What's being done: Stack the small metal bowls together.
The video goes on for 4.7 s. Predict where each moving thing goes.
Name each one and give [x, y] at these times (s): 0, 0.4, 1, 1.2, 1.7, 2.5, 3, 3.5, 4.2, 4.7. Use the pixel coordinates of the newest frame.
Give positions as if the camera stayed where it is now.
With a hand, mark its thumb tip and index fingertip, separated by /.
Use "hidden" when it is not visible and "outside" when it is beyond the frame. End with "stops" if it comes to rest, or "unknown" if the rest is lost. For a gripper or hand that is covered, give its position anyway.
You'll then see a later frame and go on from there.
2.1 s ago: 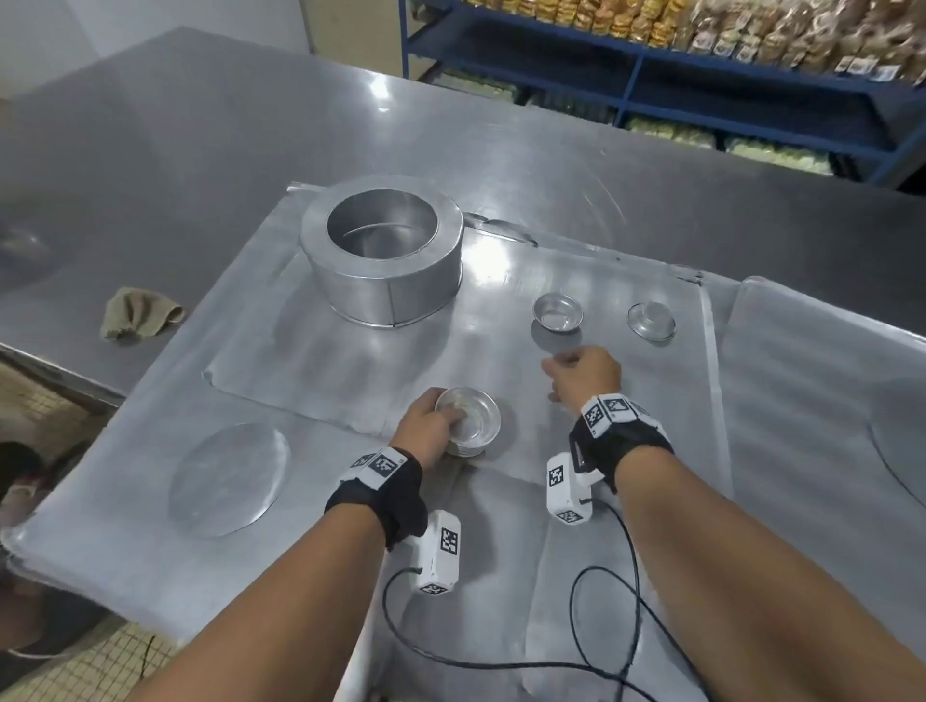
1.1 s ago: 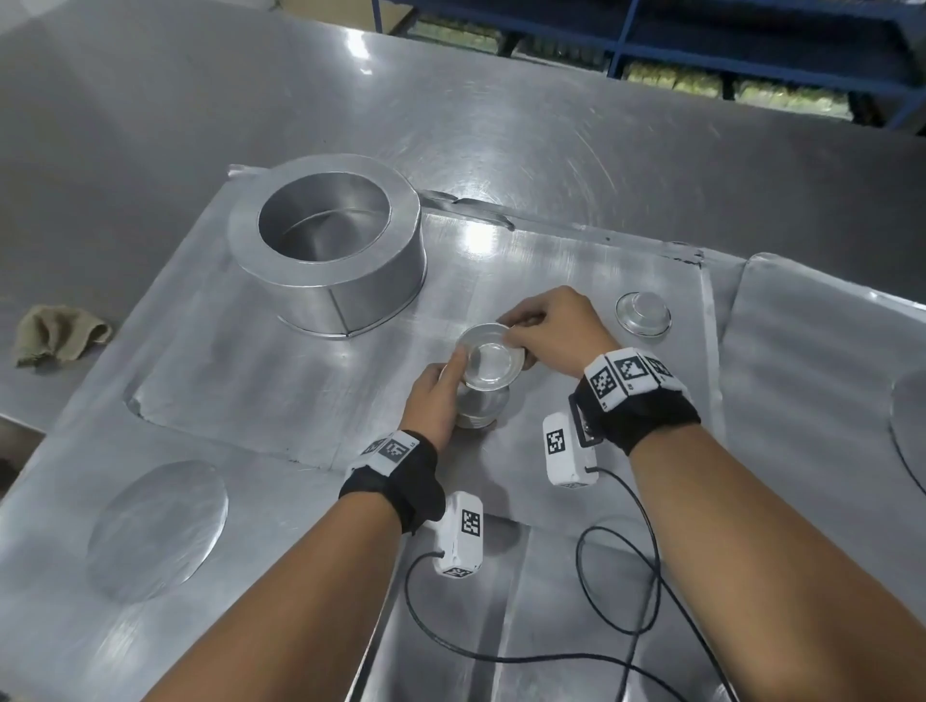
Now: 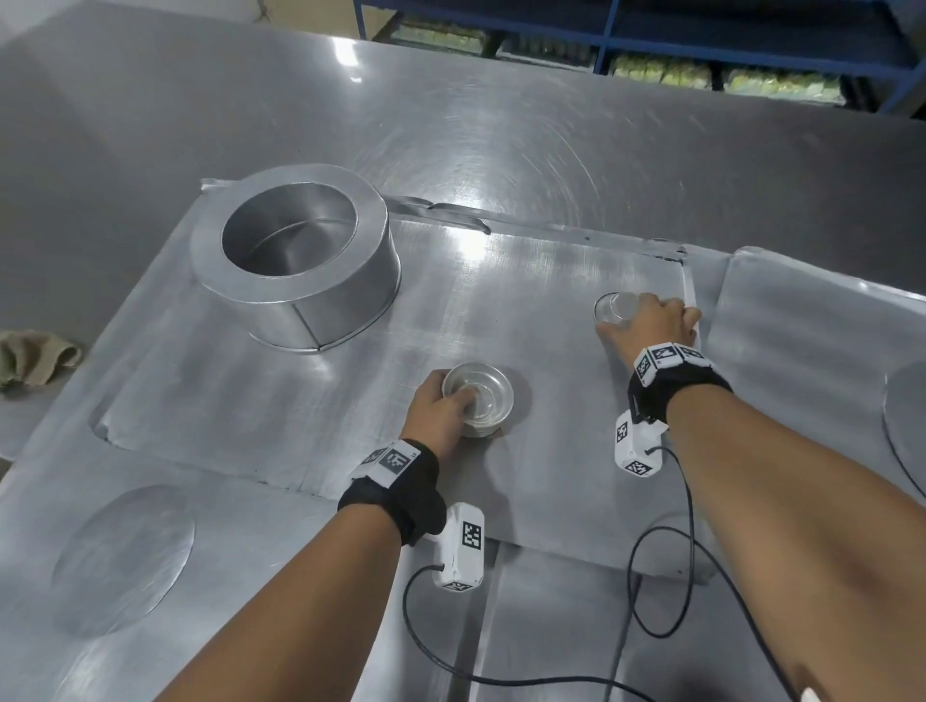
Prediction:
stack of small metal bowls: [479, 398] [478, 408] [459, 494] [460, 523] [441, 593] [572, 652] [638, 656] [678, 632] [649, 484] [592, 305]
small metal bowl: [618, 311] [596, 311] [482, 468] [462, 516] hidden hidden hidden hidden hidden hidden
stack of small metal bowls: hidden outside outside outside outside outside outside [754, 699] [728, 530] [661, 320]
left hand: [481, 390]/[476, 380] [471, 404]/[469, 394] [438, 425]/[477, 444] [450, 486]/[463, 477] [414, 614]/[444, 568] [553, 671]/[573, 632] [623, 669]/[648, 642] [663, 641]/[685, 635] [631, 497]/[654, 480] [575, 317]/[590, 293]
right hand: [600, 328]/[638, 314] [575, 325]/[627, 298] [466, 496]/[510, 435] [440, 565]/[485, 486] [410, 697]/[464, 590] [717, 701]/[716, 672] outside/[758, 701] outside [759, 553]/[759, 525] [672, 328]/[682, 318]

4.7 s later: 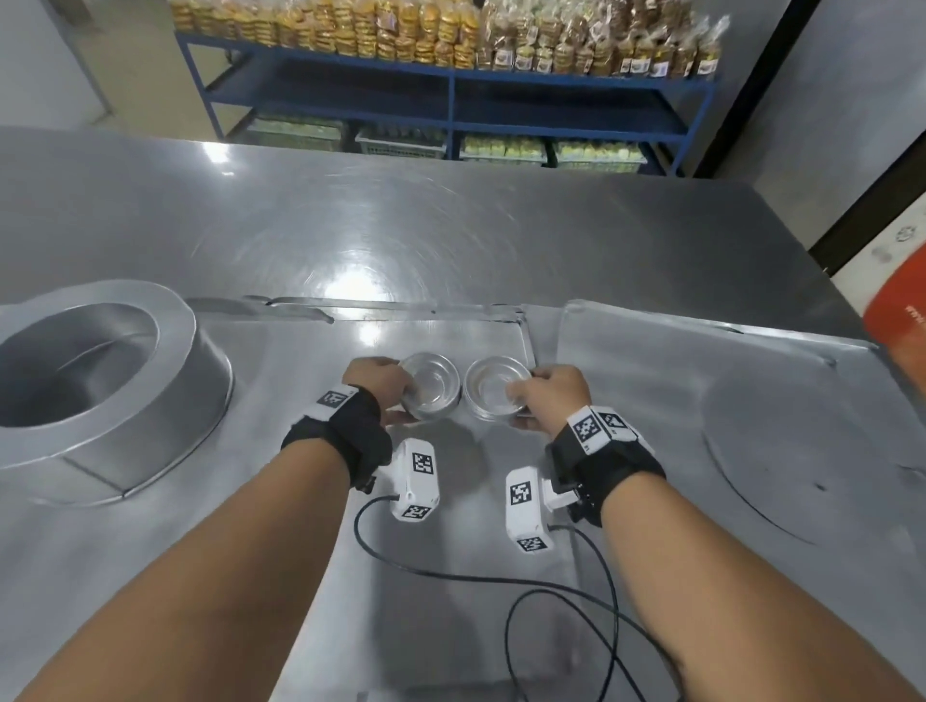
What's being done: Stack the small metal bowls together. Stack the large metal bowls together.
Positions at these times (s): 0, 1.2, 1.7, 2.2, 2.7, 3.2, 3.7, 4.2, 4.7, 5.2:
stack of small metal bowls: [428, 385] [434, 263] stops
stack of small metal bowls: [496, 388] [475, 266] stops
large round metal cake pan: [94, 388] [94, 388] [94, 388] [94, 388] [118, 387] [154, 388] [211, 395] [379, 481] [448, 560] [436, 541]
left hand: [411, 402]/[420, 376] [428, 266]/[418, 268] [375, 290]/[372, 292] [156, 411]/[166, 397] outside outside outside [32, 636]/[113, 652] outside/[274, 684] [264, 683]/[278, 581]
right hand: [505, 396]/[511, 384] [478, 272]/[488, 272] [475, 285]/[488, 283] [357, 387]/[362, 369] [145, 385]/[164, 392] [111, 393]/[173, 372] [203, 455]/[273, 395] outside/[491, 583] outside outside/[555, 648]

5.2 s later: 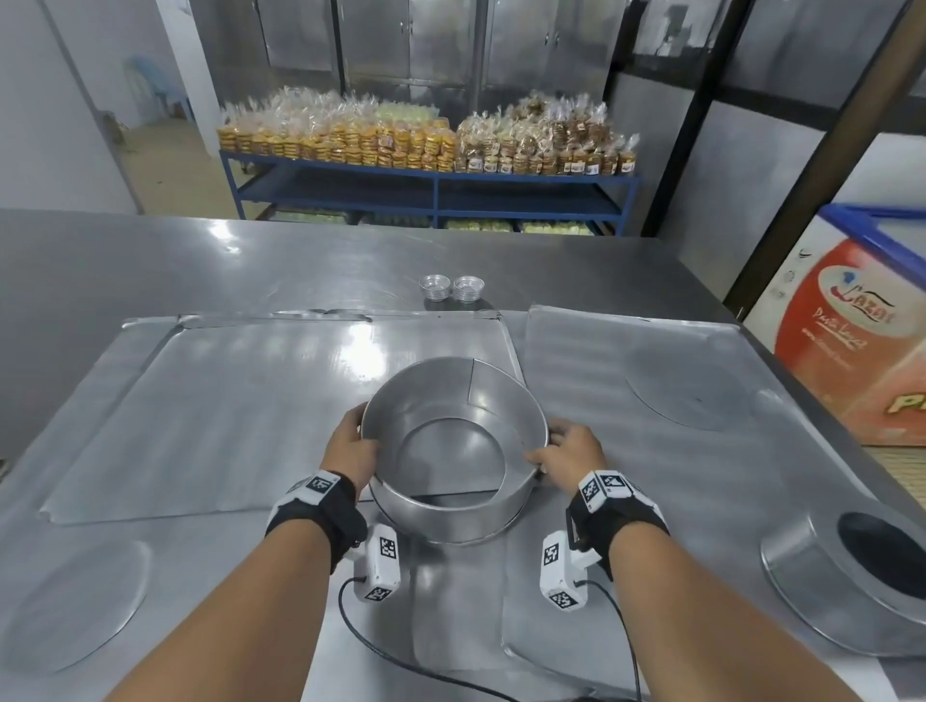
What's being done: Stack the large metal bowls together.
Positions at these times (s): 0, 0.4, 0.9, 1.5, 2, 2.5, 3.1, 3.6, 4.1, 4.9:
large round metal cake pan: [453, 450] [452, 458] [381, 436] [381, 436] [381, 436] [381, 436] [381, 436] [381, 436] [381, 436] [455, 463]
large flat metal disc: [687, 385] [687, 385] [687, 385] [687, 385] [685, 392] [670, 339] [504, 344] [458, 422] [457, 443] [449, 462]
left hand: [377, 448]/[378, 405] [387, 419]/[381, 425] [539, 353]/[530, 353] [663, 379]/[641, 364] [674, 378]/[637, 367] [643, 325]/[612, 296] [466, 320]/[431, 297] [408, 397]/[382, 383] [383, 415]/[376, 410] [359, 434]/[366, 438]
right hand: [530, 465]/[528, 438] [526, 453]/[537, 436] [614, 412]/[628, 411] [713, 390]/[739, 381] [717, 385]/[746, 375] [718, 328]/[740, 317] [559, 321]/[582, 318] [512, 398]/[537, 390] [509, 427]/[532, 418] [538, 445]/[535, 441]

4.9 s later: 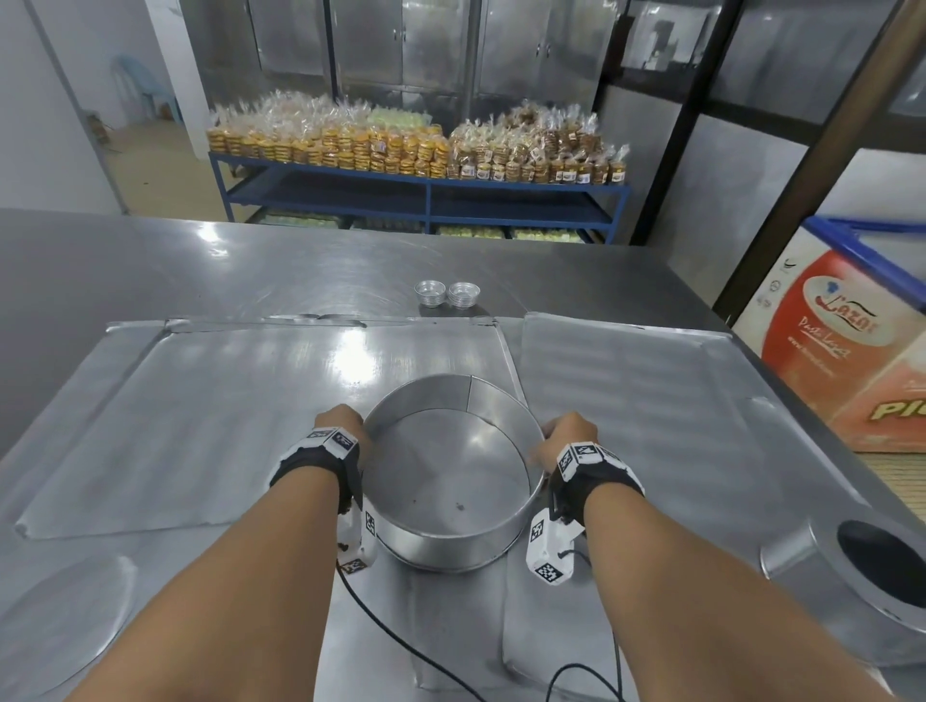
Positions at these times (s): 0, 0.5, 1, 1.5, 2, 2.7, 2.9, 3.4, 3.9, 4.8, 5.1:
large round metal cake pan: [451, 472] [491, 390] [542, 294] [540, 256] [532, 276] stops
large flat metal disc: [449, 472] [498, 380] [560, 282] [551, 254] [543, 268] [543, 267] [543, 267] hidden hidden hidden hidden
small round metal cake pan: [854, 583] [854, 583] [854, 583] [854, 583] [854, 583] [854, 583] [854, 583] [854, 583] [854, 583] [754, 468] [642, 429]
left hand: [356, 443]/[363, 447] [439, 387]/[425, 381] [496, 299]/[502, 294] [508, 273]/[505, 257] [517, 254]/[500, 262] [514, 281]/[506, 280] [535, 284]/[527, 286] [632, 340]/[618, 337] [816, 506]/[785, 483] [735, 407]/[706, 448] [634, 397]/[593, 412]
right hand: [539, 454]/[535, 449] [556, 392]/[564, 396] [594, 320]/[600, 307] [579, 285]/[582, 268] [575, 275]/[578, 272] [568, 284]/[578, 284] [581, 290]/[591, 287] [681, 368]/[692, 366] [905, 551]/outside [812, 484]/[837, 465] [695, 456]/[714, 432]

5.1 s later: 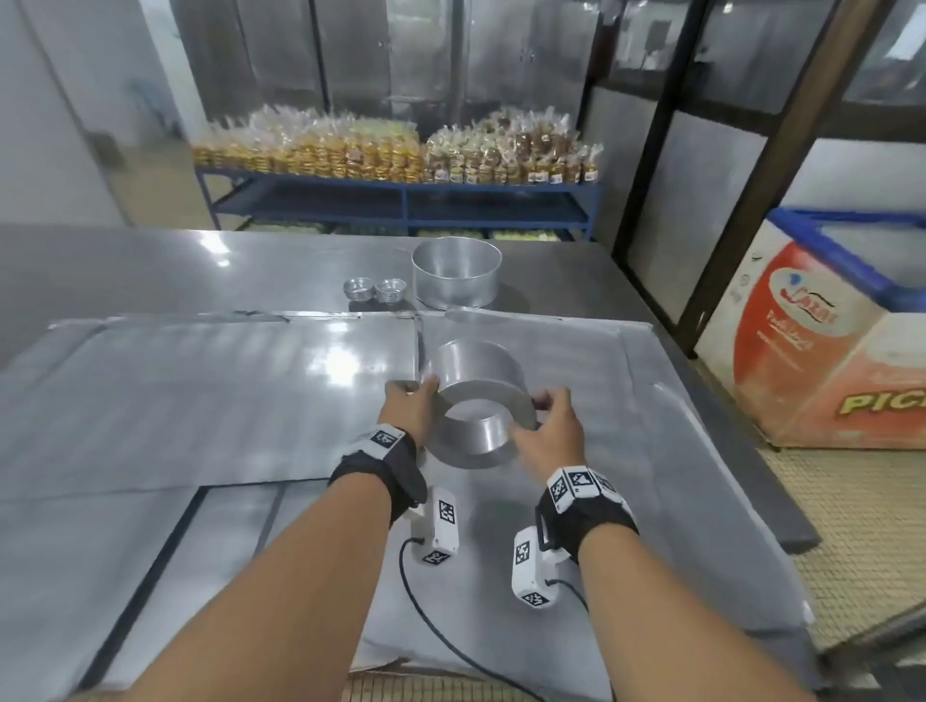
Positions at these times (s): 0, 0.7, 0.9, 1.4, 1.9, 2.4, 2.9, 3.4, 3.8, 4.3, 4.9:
small round metal cake pan: [476, 404] [208, 448] [129, 484] [51, 533] [59, 532] [69, 532] [56, 531] [50, 538] [59, 541] [73, 530] [99, 477]
small flat metal disc: hidden outside outside outside outside outside outside outside [36, 508] [86, 522] [76, 488]
left hand: [441, 371]/[423, 387] [120, 401]/[173, 424] [59, 465]/[91, 452] outside/[2, 511] outside outside outside outside [14, 494]/[36, 459] [59, 514]/[72, 494] [40, 462]/[28, 477]
right hand: [512, 427]/[533, 405] [228, 387]/[263, 437] [175, 449]/[190, 464] [127, 509]/[108, 506] [126, 496]/[107, 486] [133, 496]/[116, 486] [121, 498]/[100, 486] [121, 499]/[92, 497] [117, 502]/[92, 503] [114, 504]/[97, 501] [161, 458]/[148, 440]

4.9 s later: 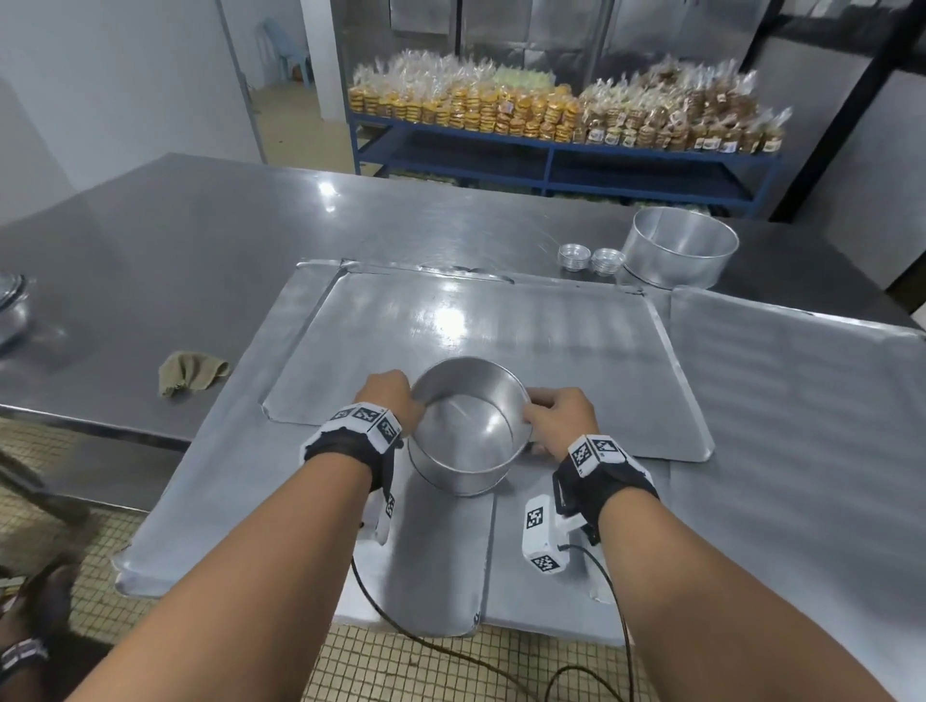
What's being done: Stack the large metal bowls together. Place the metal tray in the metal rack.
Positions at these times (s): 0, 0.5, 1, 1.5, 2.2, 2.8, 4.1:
small round metal cake pan: [467, 424] [650, 339] [817, 265] [817, 255] [783, 258] [789, 256] [869, 261]
small flat metal disc: [464, 433] [624, 358] [776, 280] [794, 261] [770, 264] hidden hidden
left hand: [419, 401]/[406, 413] [570, 370]/[574, 373] [733, 296]/[743, 297] [758, 267]/[756, 271] unknown
right hand: [527, 416]/[510, 396] [677, 359]/[671, 337] [805, 313]/[809, 295] [823, 282]/[830, 268] [799, 258]/[803, 266] [815, 252]/[813, 274] [889, 589]/[898, 574]

